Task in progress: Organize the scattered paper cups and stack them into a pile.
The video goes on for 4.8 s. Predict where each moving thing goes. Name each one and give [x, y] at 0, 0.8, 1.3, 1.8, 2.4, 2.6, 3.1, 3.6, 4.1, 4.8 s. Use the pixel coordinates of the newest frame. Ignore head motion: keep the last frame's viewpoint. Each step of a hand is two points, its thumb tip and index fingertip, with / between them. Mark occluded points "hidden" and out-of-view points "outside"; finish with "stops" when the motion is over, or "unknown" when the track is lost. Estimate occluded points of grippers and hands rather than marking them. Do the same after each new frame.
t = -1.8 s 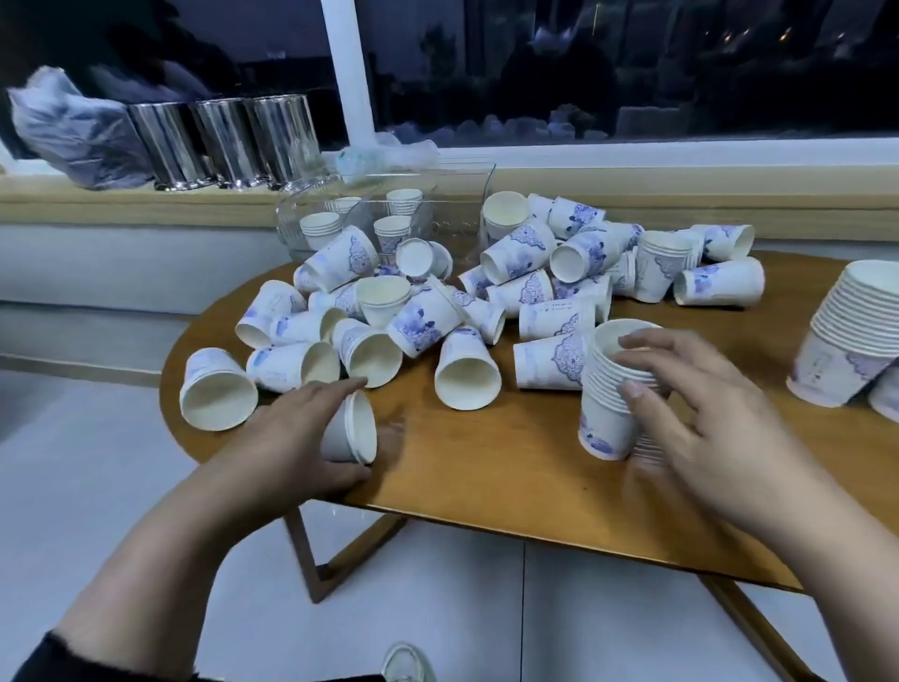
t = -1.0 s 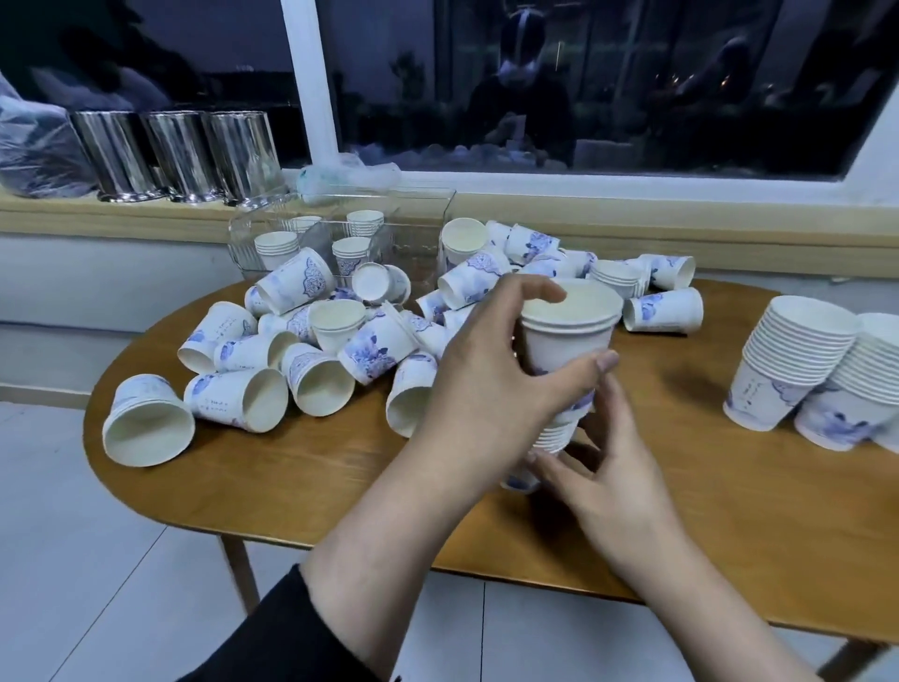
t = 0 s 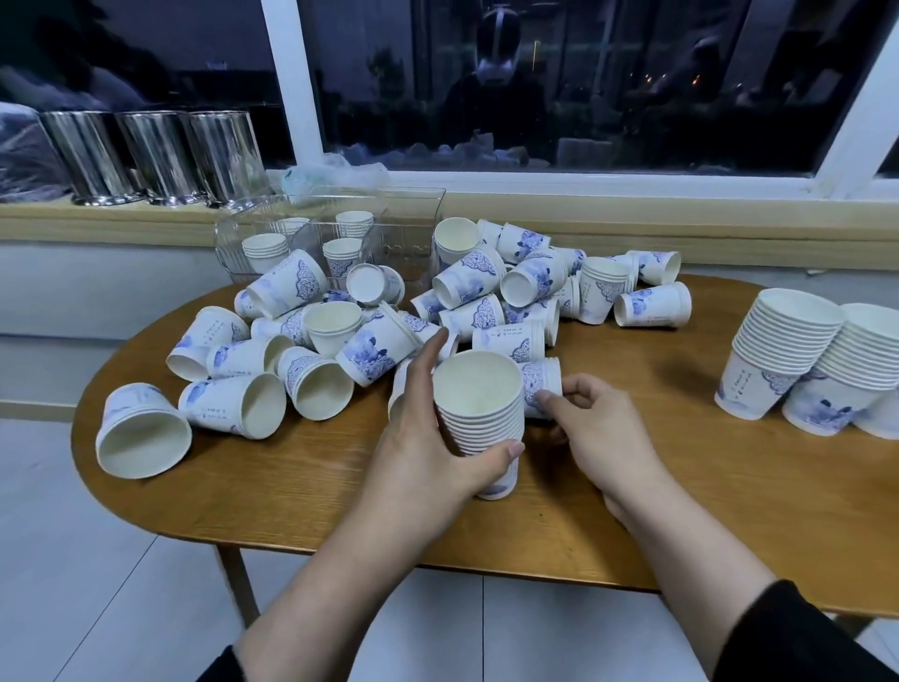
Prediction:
tall stack of paper cups: [480, 422] [659, 410] [810, 398] [787, 414] stops
nested blue-patterned paper cups: [399, 389] [399, 389] [399, 389] [399, 389] [429, 400] [440, 402] [493, 403] [513, 398] [403, 398] [390, 406]
nested blue-patterned paper cups: [508, 342] [508, 342] [508, 342] [508, 342] [508, 342] [506, 348] [546, 331] [545, 332] hidden hidden
blue-patterned paper cup: [377, 346] [377, 346] [377, 346] [377, 346] [377, 346] [377, 346] [377, 346] [377, 346] [383, 343] [395, 337]
left hand: [520, 452]/[452, 329] [702, 460]/[652, 379] [788, 454]/[773, 367] [639, 411]/[631, 383] [396, 393]/[410, 376] [418, 376]/[424, 364] [465, 365]/[464, 355] [535, 422]/[504, 366] [427, 425]/[383, 349] [408, 444]/[376, 357]
right hand: [539, 391]/[542, 397] [714, 399]/[725, 325] [855, 435]/[876, 402] [762, 455]/[747, 449] [529, 357]/[546, 335] [523, 357]/[526, 360] [581, 348]/[574, 339] [581, 342]/[566, 333] [479, 353]/[475, 344] [455, 315]/[436, 314]

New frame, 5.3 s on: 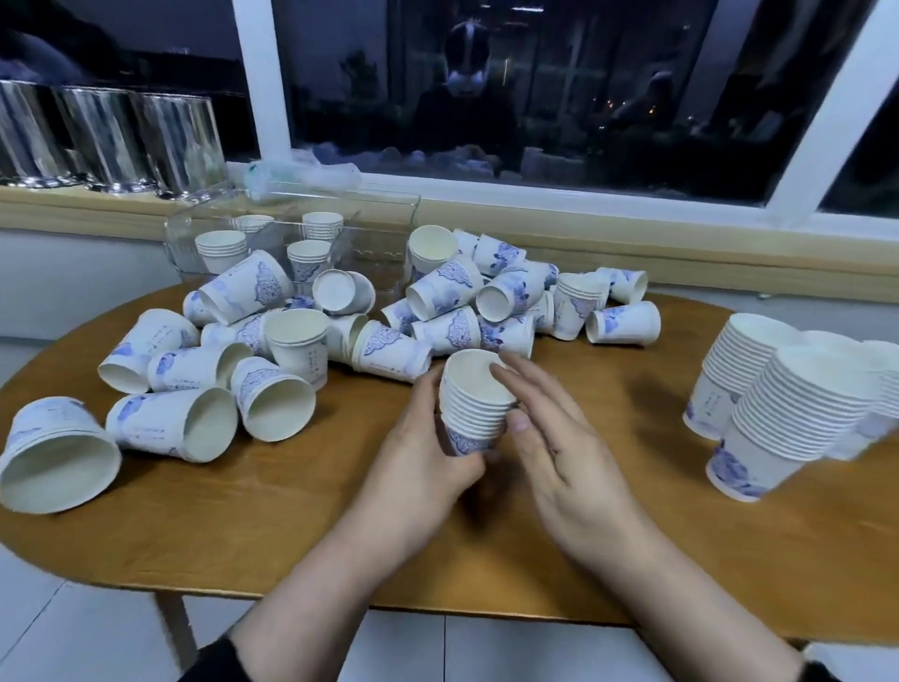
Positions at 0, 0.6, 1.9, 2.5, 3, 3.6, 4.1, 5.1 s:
nested blue-patterned paper cups: [473, 405] [623, 407] stops
nested blue-patterned paper cups: [391, 352] [391, 352] [508, 412] [652, 325] hidden hidden hidden hidden
nested blue-patterned paper cups: [58, 454] [58, 454] [58, 454] [58, 454] [58, 454] [75, 450] [49, 417] [414, 431]
nested blue-patterned paper cups: [271, 398] [271, 398] [271, 398] [271, 398] [271, 398] [278, 395] [324, 387] [475, 414]
left hand: [492, 454]/[467, 371] [572, 428]/[563, 359] [541, 426]/[498, 362] [476, 404]/[479, 379] [313, 401]/[319, 371] [19, 472]/[14, 405] outside [436, 483]/[423, 387]
right hand: [516, 409]/[491, 365] [684, 417]/[683, 361] [584, 427]/[581, 395] [683, 320]/[667, 285] [467, 420]/[461, 396] [290, 412]/[304, 359] [361, 382]/[344, 366] [487, 396]/[479, 414]

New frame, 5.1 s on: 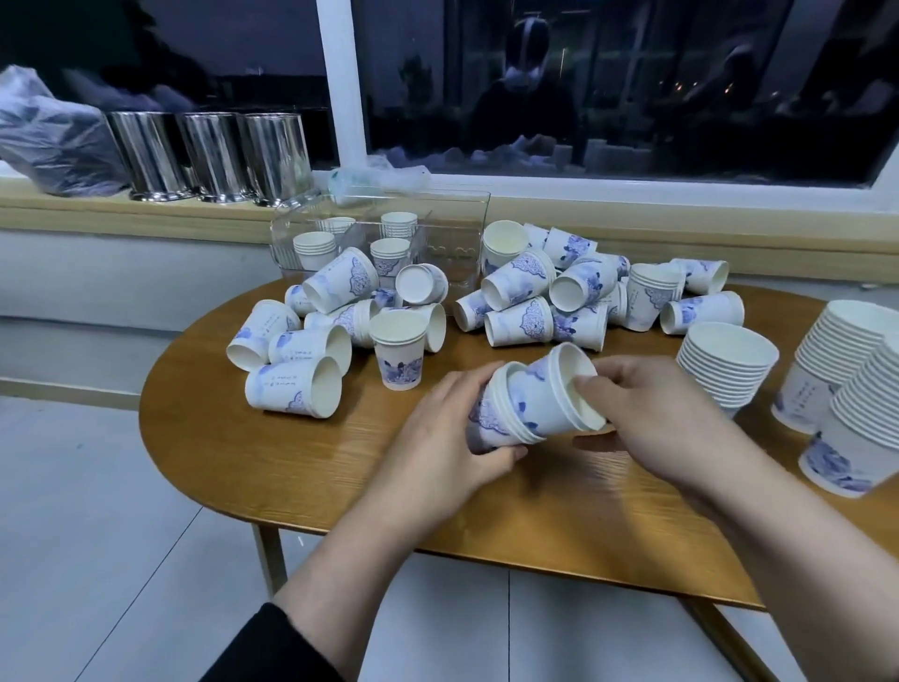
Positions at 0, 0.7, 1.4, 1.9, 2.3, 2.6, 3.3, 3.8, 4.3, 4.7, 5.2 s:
nested blue-patterned paper cups: [723, 368] [723, 368] [734, 373] [801, 370] [716, 380] [716, 380] hidden hidden hidden hidden hidden
nested blue-patterned paper cups: [499, 408] [672, 354] hidden hidden hidden hidden hidden hidden hidden hidden hidden
nested blue-patterned paper cups: [558, 392] [711, 299] hidden hidden hidden hidden hidden hidden hidden hidden hidden
nested blue-patterned paper cups: [294, 387] [294, 387] [294, 387] [294, 387] [294, 387] [314, 384] [336, 382] [339, 387] [256, 377] [279, 377] [291, 368]
nested blue-patterned paper cups: [399, 347] [399, 347] [399, 347] [399, 347] [399, 347] [399, 347] [401, 315] [323, 348] hidden hidden hidden
nested blue-patterned paper cups: [309, 347] [309, 347] [309, 347] [309, 347] [309, 347] [309, 347] [309, 347] [309, 347] [314, 348] [344, 283] hidden
left hand: [522, 454]/[510, 365] [691, 402]/[635, 295] [691, 426]/[690, 347] [706, 425]/[726, 368] [496, 383]/[506, 361] [323, 401]/[306, 332] [351, 400]/[308, 349] [354, 399]/[313, 335] [274, 387]/[214, 335] [293, 396]/[220, 325] [307, 394]/[225, 319]
right hand: [573, 374]/[562, 393] [698, 336]/[719, 338] [776, 393]/[801, 334] [785, 455]/[774, 415] [628, 464]/[616, 442] [475, 432]/[484, 380] [414, 333]/[425, 333] [327, 367]/[344, 377] [309, 352]/[322, 351] [366, 281]/[354, 281] [334, 288]/[321, 283]

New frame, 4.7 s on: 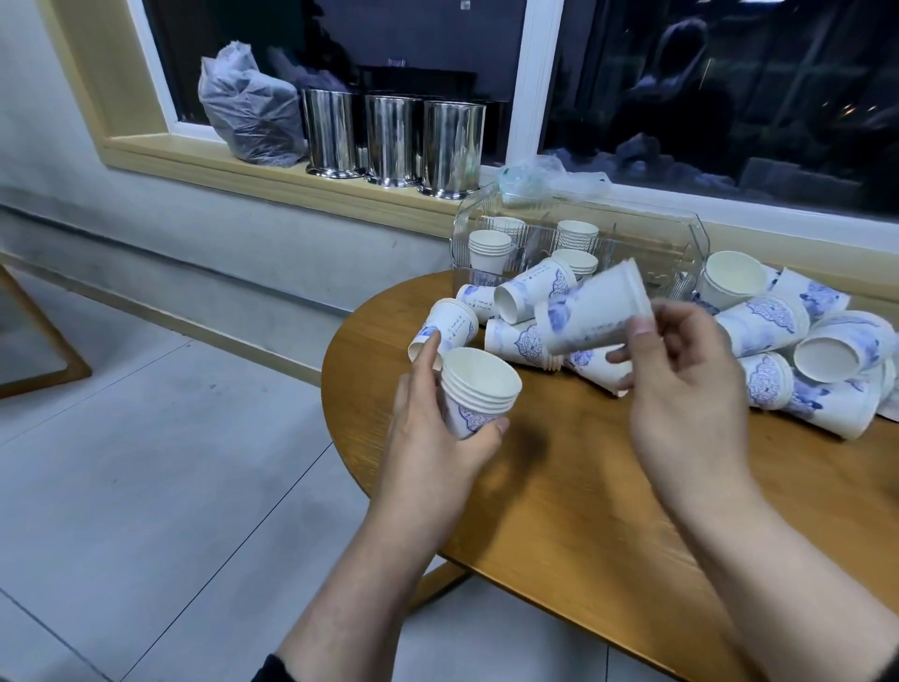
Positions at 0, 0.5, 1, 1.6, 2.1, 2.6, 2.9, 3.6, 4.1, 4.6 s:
nested blue-patterned paper cups: [478, 394] [498, 389] [492, 375] [490, 373] [495, 367] [526, 366] [531, 368] [540, 373] [550, 378] [548, 354]
nested blue-patterned paper cups: [531, 288] [531, 288] [531, 290] [522, 231] hidden hidden hidden hidden hidden hidden
nested blue-patterned paper cups: [617, 311] [617, 311] [617, 311] [617, 311] [617, 311] [612, 309] [638, 264] [614, 332] [642, 280] hidden
left hand: [506, 424]/[443, 329] [525, 427]/[456, 324] [511, 409]/[447, 313] [519, 411]/[449, 326] [524, 407]/[459, 323] [543, 407]/[501, 331] [554, 408]/[509, 330] [576, 334]/[581, 332] [557, 339]/[510, 269] [585, 400]/[503, 313]
right hand: [639, 313]/[634, 313] [587, 313]/[565, 302] [554, 273]/[580, 253] [558, 210]/[542, 210] [587, 283]/[582, 268] [592, 315]/[621, 294] [646, 265]/[647, 253] [618, 348]/[627, 264] [642, 274]/[674, 229] [572, 333]/[568, 304]

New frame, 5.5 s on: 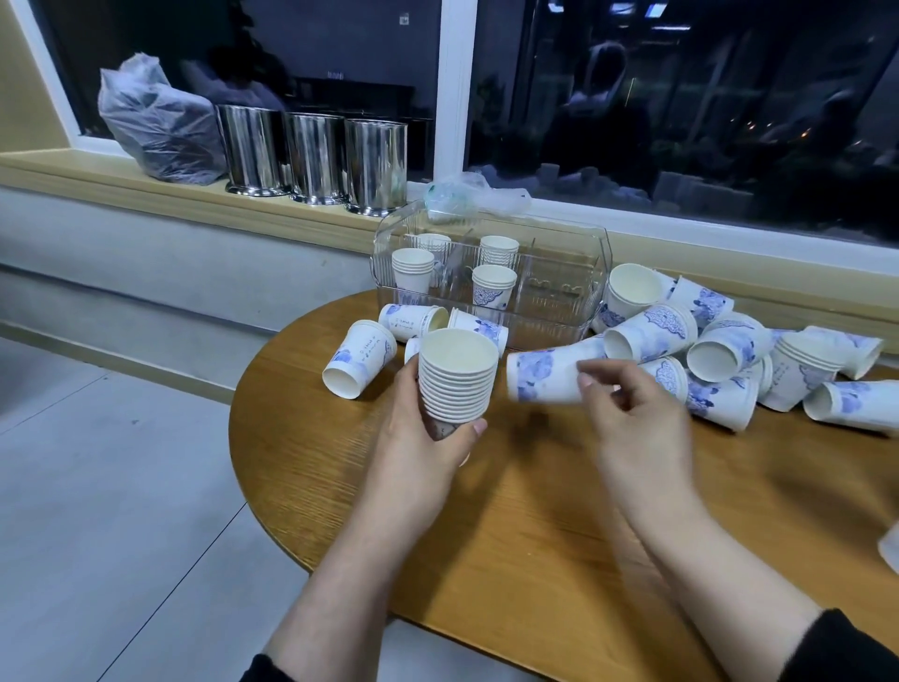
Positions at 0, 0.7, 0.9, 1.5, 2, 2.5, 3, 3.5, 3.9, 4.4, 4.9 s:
nested blue-patterned paper cups: [457, 387] [597, 416] [683, 456] outside stops
nested blue-patterned paper cups: [358, 359] [358, 359] [358, 359] [358, 359] [358, 359] [364, 349] [378, 373] [485, 415] [418, 379] [405, 374] [414, 377]
nested blue-patterned paper cups: [443, 357] [443, 357] [443, 357] [443, 357] [443, 357] [443, 357] [467, 350] [496, 387] hidden hidden hidden
nested blue-patterned paper cups: [479, 330] [479, 330] [479, 330] [479, 330] [479, 330] [479, 330] [479, 330] [479, 330] [479, 330] [460, 340] [446, 271]
left hand: [481, 424]/[439, 350] [618, 480]/[577, 382] [705, 517]/[666, 416] outside/[883, 482] [657, 499]/[650, 430] [386, 358]/[313, 316] [384, 391]/[360, 340] [506, 464]/[477, 364] [438, 409]/[379, 330] [423, 410]/[374, 329] [429, 415]/[374, 328]
right hand: [585, 375]/[579, 364] [696, 426]/[662, 382] [820, 533]/[781, 488] outside [813, 681]/[781, 602] [461, 394]/[480, 369] [491, 357]/[495, 341] [514, 412]/[484, 389] [511, 359]/[510, 338] [459, 359]/[449, 317] [459, 278]/[471, 298]

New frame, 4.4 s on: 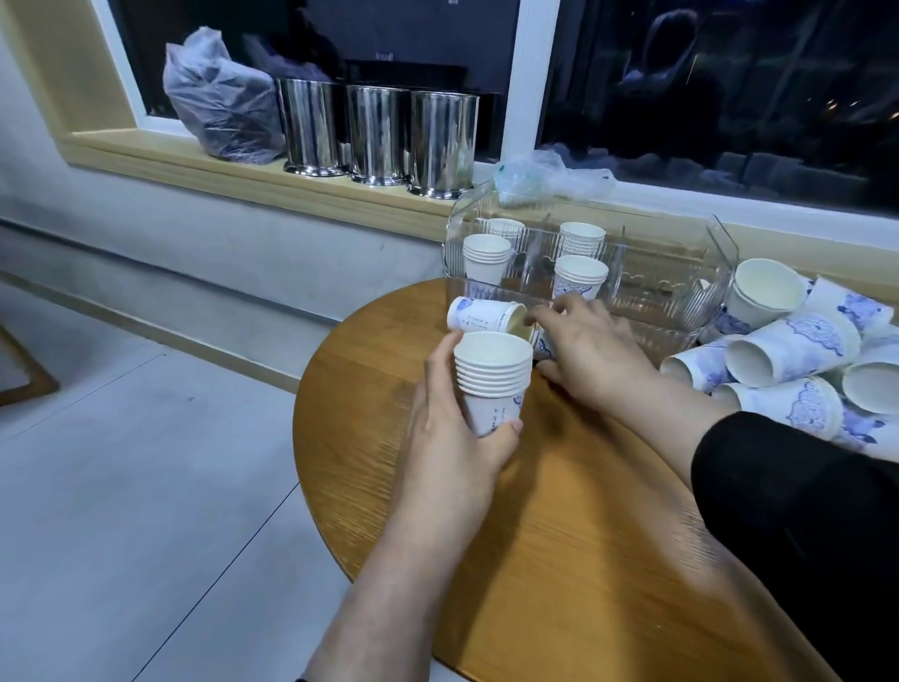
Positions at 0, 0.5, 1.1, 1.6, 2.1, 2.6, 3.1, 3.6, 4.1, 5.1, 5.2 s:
nested blue-patterned paper cups: [492, 382] [504, 388] [479, 376] [504, 380] [667, 448] outside outside outside stops
nested blue-patterned paper cups: [542, 342] [560, 263] hidden hidden hidden hidden hidden hidden hidden hidden hidden
nested blue-patterned paper cups: [486, 316] [486, 316] [487, 311] [572, 263] hidden hidden hidden hidden hidden hidden hidden
nested blue-patterned paper cups: [792, 347] [792, 347] [792, 347] [792, 347] [792, 347] [792, 347] [792, 347] [792, 347] [802, 343] outside outside
left hand: [516, 428]/[464, 330] [526, 436]/[466, 329] [500, 429]/[430, 326] [522, 435]/[457, 326] [673, 531]/[634, 374] outside/[881, 468] outside outside/[888, 493] [817, 374]/[788, 306] outside outside
right hand: [544, 364]/[533, 315] [588, 273]/[594, 298] [523, 344]/[507, 332] [616, 250]/[632, 210] [725, 435]/[677, 396] outside outside outside outside/[896, 524] outside unknown

